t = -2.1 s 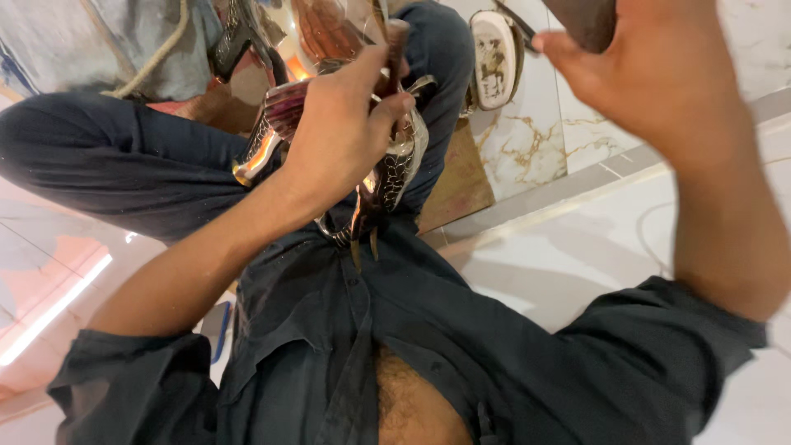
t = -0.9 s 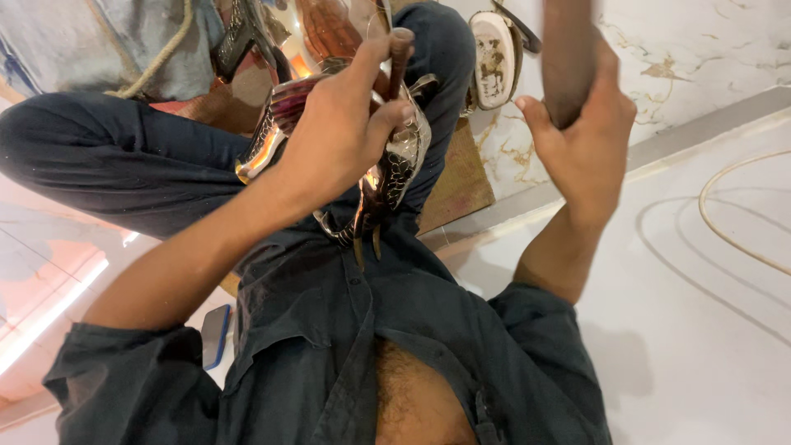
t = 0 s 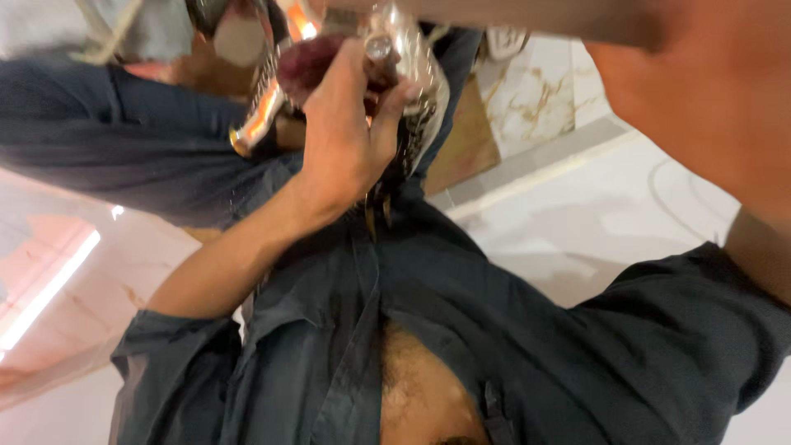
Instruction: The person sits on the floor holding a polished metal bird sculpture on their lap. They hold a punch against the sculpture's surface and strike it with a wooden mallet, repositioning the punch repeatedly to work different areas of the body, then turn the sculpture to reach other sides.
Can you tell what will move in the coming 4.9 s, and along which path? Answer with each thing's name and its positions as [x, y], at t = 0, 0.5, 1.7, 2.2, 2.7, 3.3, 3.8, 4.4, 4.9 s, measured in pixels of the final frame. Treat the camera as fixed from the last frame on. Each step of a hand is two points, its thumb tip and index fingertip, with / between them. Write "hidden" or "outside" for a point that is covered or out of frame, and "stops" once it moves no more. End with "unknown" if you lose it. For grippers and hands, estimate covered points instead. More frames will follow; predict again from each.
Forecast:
polished metal animal sculpture: [352, 43] [352, 43] [377, 43] [323, 27] [318, 5] outside outside outside outside
slim metal punch: [379, 56] [66, 79] [85, 82] outside [235, 5] outside outside outside outside
flat wooden mallet stick: [556, 17] [558, 73] hidden hidden [380, 198] [380, 198] [380, 198] hidden hidden
left hand: [407, 87]/[384, 62] [133, 93]/[76, 86] [126, 60]/[157, 78] outside outside outside outside outside outside
right hand: [591, 62]/[623, 26] [588, 62]/[579, 21] [445, 50]/[444, 43] [447, 132]/[442, 82] [422, 127]/[419, 79] [421, 112]/[429, 52] [307, 57]/outside [199, 44]/outside outside

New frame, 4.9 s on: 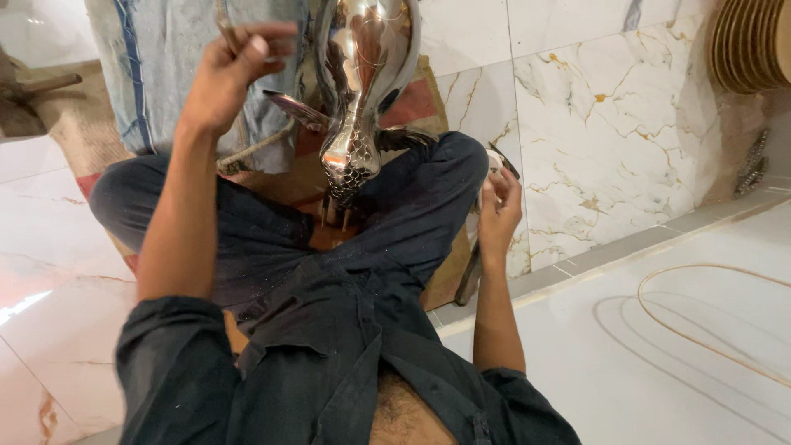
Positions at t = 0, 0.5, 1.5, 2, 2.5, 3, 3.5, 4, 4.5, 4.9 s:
slim metal punch: [229, 31] [270, 102] [316, 41] [403, 49] [394, 48] [326, 57] [343, 53] [391, 17] [429, 82] [420, 68]
flat wooden mallet stick: hidden [426, 303] [510, 257] [451, 124] [514, 77] [367, 16] [447, 19] [524, 99] [529, 126] [572, 148]
left hand: [275, 37]/[294, 25] [285, 100]/[274, 105] [331, 57]/[321, 37] [390, 81]/[407, 44] [381, 75]/[389, 46] [345, 61]/[327, 46] [365, 58]/[357, 32] [404, 43]/[407, 31] [404, 95]/[437, 72] [398, 80]/[432, 57]
right hand: [486, 175]/[501, 157] [420, 228]/[434, 204] [493, 272]/[510, 232] [457, 172]/[486, 117] [499, 118]/[524, 55] [492, 52]/outside [509, 57]/outside [476, 144]/[527, 100] [476, 156]/[537, 129] [486, 159]/[562, 140]

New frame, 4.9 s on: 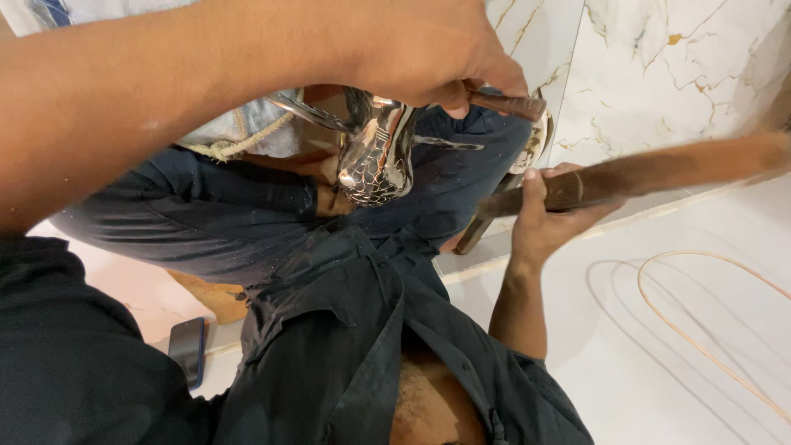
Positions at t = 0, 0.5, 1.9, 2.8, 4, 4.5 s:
slim metal punch: [501, 104] [478, 43] [340, 26] [394, 42] [493, 71] [463, 53]
flat wooden mallet stick: [637, 176] [682, 93] [569, 23] [480, 16] [642, 130] [508, 81]
left hand: [469, 117]/[519, 88] [450, 71]/[500, 15] [383, 42]/[349, 14] [418, 42]/[404, 23] [448, 86]/[481, 64] [439, 91]/[483, 41]
right hand: [537, 174]/[631, 173] [613, 125]/[764, 74] [631, 91]/[665, 21] [628, 98]/[652, 48] [536, 147]/[627, 122] [503, 137]/[553, 76]

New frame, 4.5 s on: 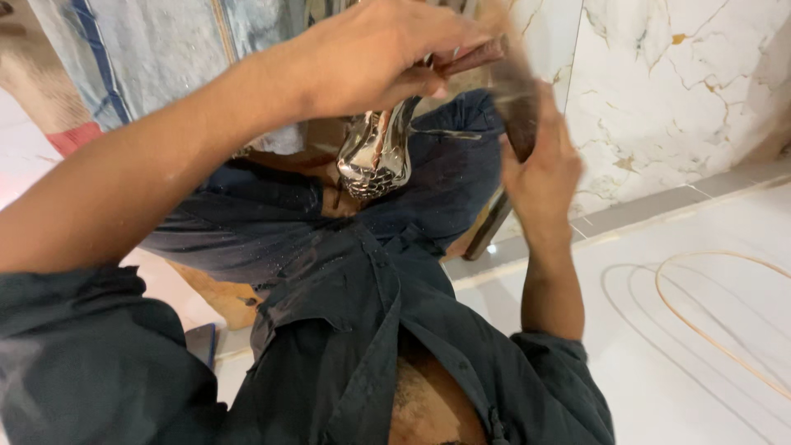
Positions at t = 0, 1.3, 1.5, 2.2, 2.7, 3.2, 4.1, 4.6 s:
slim metal punch: [467, 58] [344, 35] [334, 35] [347, 45] [384, 52] hidden hidden [489, 103]
flat wooden mallet stick: [513, 87] hidden hidden hidden hidden hidden [572, 89] [583, 151]
left hand: [447, 93]/[484, 46] [371, 51]/[354, 25] [366, 51]/[346, 19] [379, 53]/[351, 40] [406, 60]/[386, 43] [422, 65]/[411, 55] unknown
right hand: [511, 139]/[554, 79] [580, 91]/outside [580, 88]/outside [592, 105]/[605, 30] [602, 117]/[619, 53] [622, 114]/[642, 55] [559, 130]/[622, 78] [509, 168]/[584, 156]

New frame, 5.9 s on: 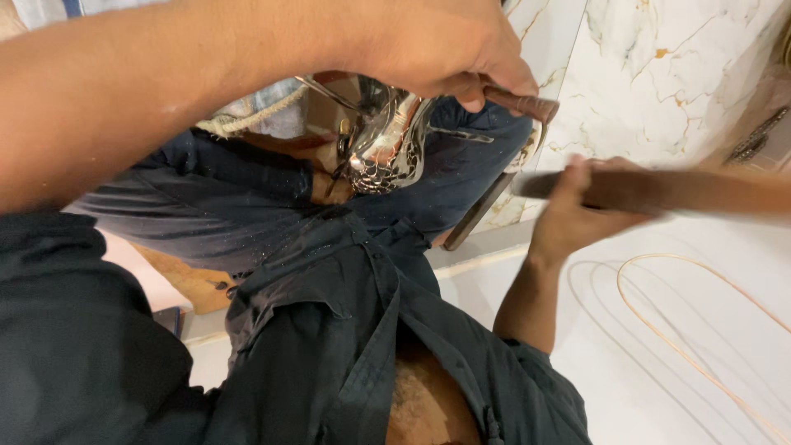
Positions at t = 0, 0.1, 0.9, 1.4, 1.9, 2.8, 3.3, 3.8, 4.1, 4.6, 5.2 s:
polished metal animal sculpture: [393, 124] [393, 124] [393, 124] [393, 124] [393, 124] [393, 124] [393, 124] [393, 124] [393, 124] [393, 124] [441, 88]
slim metal punch: [517, 101] [515, 90] [421, 32] [391, 48] [432, 74] hidden hidden [530, 93] [516, 101] [500, 121] [348, 35]
flat wooden mallet stick: [667, 190] [606, 151] [660, 54] [623, 73] [591, 90] [590, 107] [654, 137] [578, 127] [564, 144] [512, 165] [519, 149]
left hand: [483, 113]/[523, 91] [481, 110]/[510, 87] [432, 52]/[422, 38] [410, 57]/[397, 45] [455, 84]/[434, 71] [480, 93]/[478, 89] [490, 101]/[505, 85] [501, 99]/[545, 82] [483, 113]/[488, 90] [480, 121]/[482, 117] outside
right hand: [577, 160]/[669, 169] [559, 159]/[659, 161] [655, 102]/[699, 53] [642, 92]/[652, 75] [645, 115]/[645, 124] [626, 136]/[648, 125] [613, 138]/[698, 117] [541, 153]/[618, 126] [512, 174]/[578, 147] [471, 188]/[524, 165] [488, 153]/[523, 113]

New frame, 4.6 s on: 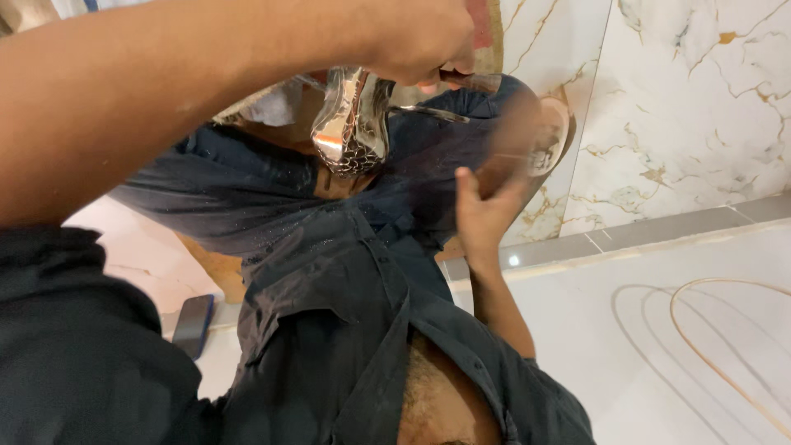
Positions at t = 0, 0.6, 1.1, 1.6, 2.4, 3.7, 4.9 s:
polished metal animal sculpture: [355, 105] [386, 45] [375, 26] outside stops
slim metal punch: [467, 80] outside outside outside outside [522, 4] outside
flat wooden mallet stick: [509, 146] [506, 120] [507, 138] [510, 94] outside [524, 115] outside
left hand: [442, 82]/[447, 77] outside outside [467, 6]/outside outside [473, 17]/[507, 9] outside
right hand: [462, 174]/[523, 145] [463, 123]/[514, 81] [475, 145]/[516, 106] [499, 149]/[566, 87] [688, 18]/outside [508, 153]/[561, 97] outside

